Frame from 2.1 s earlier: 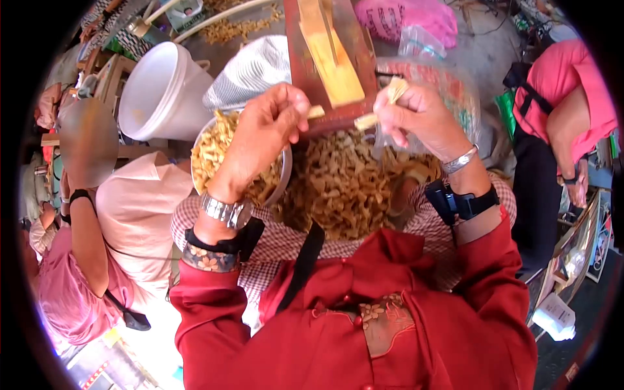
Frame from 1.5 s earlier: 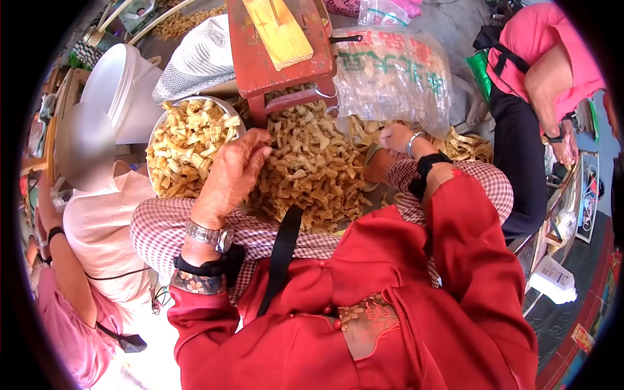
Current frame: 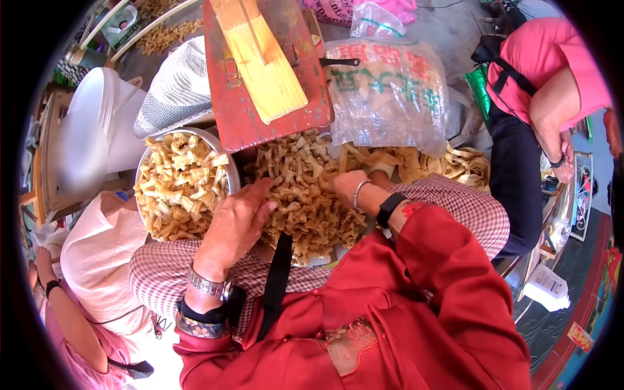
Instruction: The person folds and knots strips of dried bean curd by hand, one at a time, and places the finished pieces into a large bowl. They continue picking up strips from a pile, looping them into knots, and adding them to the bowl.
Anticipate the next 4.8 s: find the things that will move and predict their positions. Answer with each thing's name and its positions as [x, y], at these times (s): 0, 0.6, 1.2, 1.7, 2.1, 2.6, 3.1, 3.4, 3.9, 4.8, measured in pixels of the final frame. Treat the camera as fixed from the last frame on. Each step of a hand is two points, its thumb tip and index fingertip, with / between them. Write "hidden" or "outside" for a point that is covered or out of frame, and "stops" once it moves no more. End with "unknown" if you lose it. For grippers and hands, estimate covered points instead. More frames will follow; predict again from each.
long dried bean curd strip: [366, 164] [262, 267] [261, 303] [270, 280] [272, 319] [293, 301] [309, 288] [307, 273] [288, 268] [244, 220]
left hand: [269, 204]/[268, 179] [290, 258]/[301, 240] [232, 238]/[241, 245] [264, 308]/[261, 303] [263, 311]/[256, 306] [280, 300]/[294, 280] [305, 294]/[287, 234] [268, 284]/[317, 264] [190, 244]/[250, 250] [174, 198]/[179, 204]
right hand: [343, 193]/[336, 188] [277, 270]/[264, 260] [267, 322]/[262, 326] [280, 250]/[275, 263] [258, 319]/[267, 281] [299, 291]/[285, 272] [308, 261]/[295, 247] [336, 240]/[322, 217] [325, 258]/[346, 251] [304, 222]/[322, 216]

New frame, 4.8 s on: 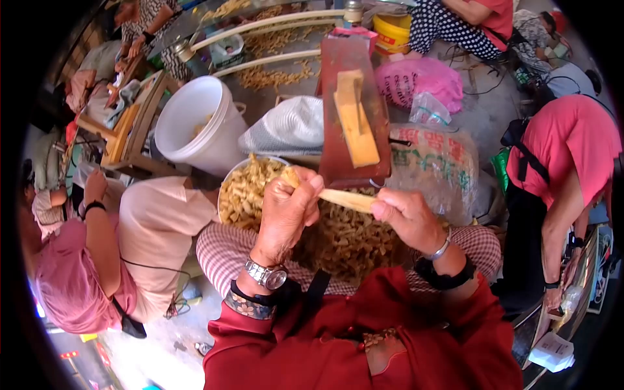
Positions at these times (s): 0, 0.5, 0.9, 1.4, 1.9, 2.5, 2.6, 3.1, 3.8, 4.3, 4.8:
long dried bean curd strip: [346, 199] [368, 121] [359, 234] [387, 234] [399, 258] [372, 286] [364, 297] [369, 261] [340, 258] [342, 229] [368, 109]
left hand: [317, 177]/[317, 181] [341, 103]/[341, 113] [339, 226]/[338, 230] [334, 255]/[335, 263] [345, 285]/[341, 271] [356, 268]/[370, 261] [352, 264]/[371, 268] [300, 241]/[332, 252] [333, 245]/[335, 249] [309, 212]/[310, 213] [347, 99]/[348, 106]
right hand: [374, 206]/[380, 213] [381, 121]/[388, 129] [344, 250]/[350, 245] [365, 260]/[361, 250] [356, 289]/[357, 280] [369, 268]/[375, 243] [379, 268]/[368, 251] [401, 244]/[403, 251] [343, 266]/[348, 259] [360, 237]/[368, 246] [385, 114]/[392, 118]

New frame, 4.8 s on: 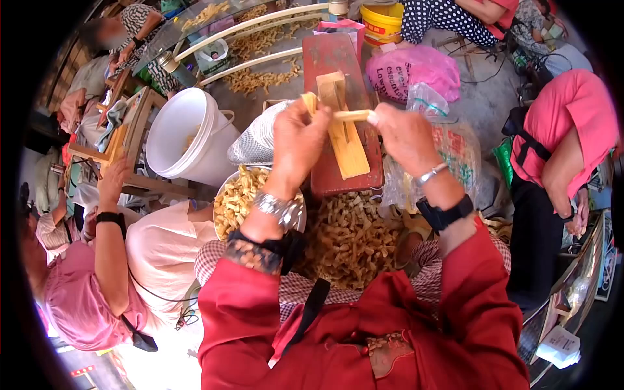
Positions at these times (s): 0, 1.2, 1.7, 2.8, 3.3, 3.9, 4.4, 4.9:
long dried bean curd strip: [353, 116] [392, 265] [357, 308] [354, 290] [337, 277] [356, 114] [375, 153] [366, 157]
left hand: [328, 107]/[330, 114] [335, 305]/[331, 299] [347, 308]/[358, 287] [309, 267]/[345, 273] [316, 265]/[319, 261] [326, 112]/[328, 118] [314, 183]/[306, 177] [347, 155]/[328, 128]
right hand: [372, 119]/[381, 123] [342, 291]/[344, 292] [361, 307]/[364, 294] [373, 284]/[368, 286] [349, 286]/[352, 288] [376, 120]/[390, 123] [369, 161]/[375, 153] [368, 164]/[371, 152]

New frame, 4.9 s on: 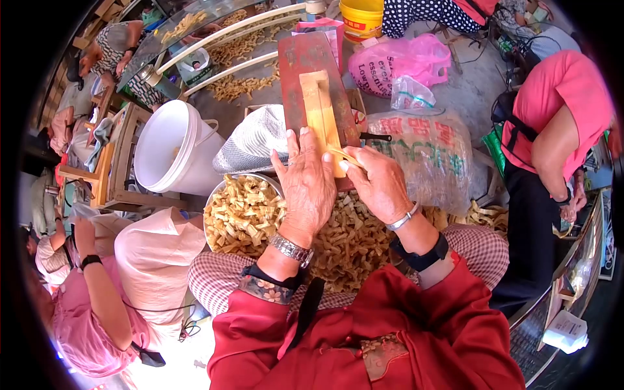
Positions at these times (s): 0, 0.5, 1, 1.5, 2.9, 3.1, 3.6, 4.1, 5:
long dried bean curd strip: [346, 157] [356, 163] [364, 205] [347, 277] [366, 296] [363, 294] [332, 316] [336, 276] [337, 114]
left hand: [326, 157]/[305, 130] [333, 158]/[311, 135] [321, 217]/[325, 208] [342, 263]/[362, 274] [315, 347]/[322, 317] [339, 331]/[340, 305] [311, 305]/[345, 304] [320, 274]/[324, 267] [308, 106]/[311, 112]
right hand: [348, 164]/[350, 152] [354, 171]/[354, 155] [374, 212]/[360, 204] [297, 357]/[306, 350] [330, 333]/[333, 322] [334, 321]/[334, 314] [355, 293]/[352, 280] [352, 285]/[351, 277] [362, 113]/[373, 118]

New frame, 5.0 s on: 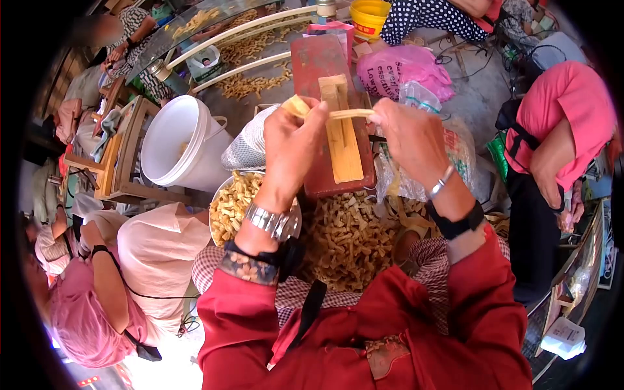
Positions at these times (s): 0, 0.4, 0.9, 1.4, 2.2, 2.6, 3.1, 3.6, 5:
long dried bean curd strip: [351, 114] [348, 227] [361, 256] [380, 270] [357, 285] [354, 286] [355, 288] [357, 268] [366, 146]
left hand: [323, 104]/[326, 111] [332, 217]/[323, 218] [348, 255]/[355, 267] [330, 315]/[331, 311] [347, 278]/[350, 262] [346, 287]/[359, 262] [344, 272]/[370, 272] [323, 245]/[351, 247] [324, 129]/[320, 135]
right hand: [375, 114]/[384, 119] [357, 233]/[362, 229] [306, 359]/[315, 348] [338, 301]/[341, 299] [356, 288]/[355, 275] [365, 282]/[359, 277] [363, 278]/[365, 258] [378, 269]/[386, 269] [376, 152]/[381, 154]

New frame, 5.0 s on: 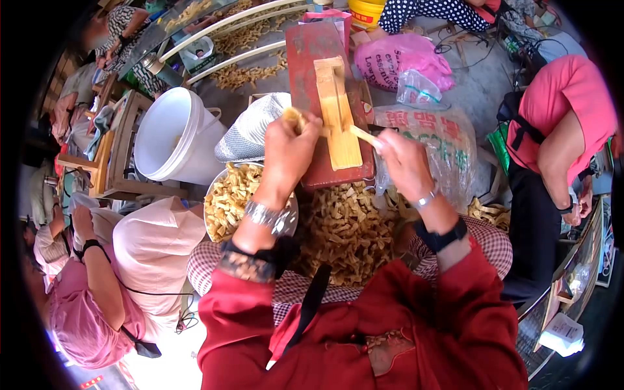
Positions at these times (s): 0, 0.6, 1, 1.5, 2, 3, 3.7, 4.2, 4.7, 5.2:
long dried bean curd strip: [365, 136] [374, 256] [386, 269] [364, 303] [385, 275] [355, 288] [353, 284] [349, 262] [318, 252] [351, 99]
left hand: [320, 118]/[317, 124] [368, 240]/[378, 251] [375, 265]/[379, 277] [313, 348]/[323, 330] [332, 309]/[328, 305] [362, 309]/[355, 255] [321, 264]/[358, 268] [326, 251]/[338, 252] [276, 238]/[282, 237] [319, 90]/[324, 95]
right hand: [376, 142]/[380, 144] [325, 315]/[332, 306] [316, 369]/[324, 358] [325, 358]/[324, 351] [335, 307]/[340, 307] [364, 277]/[354, 279] [377, 261]/[371, 262] [368, 266]/[370, 260] [344, 260]/[353, 265] [379, 102]/[385, 107]

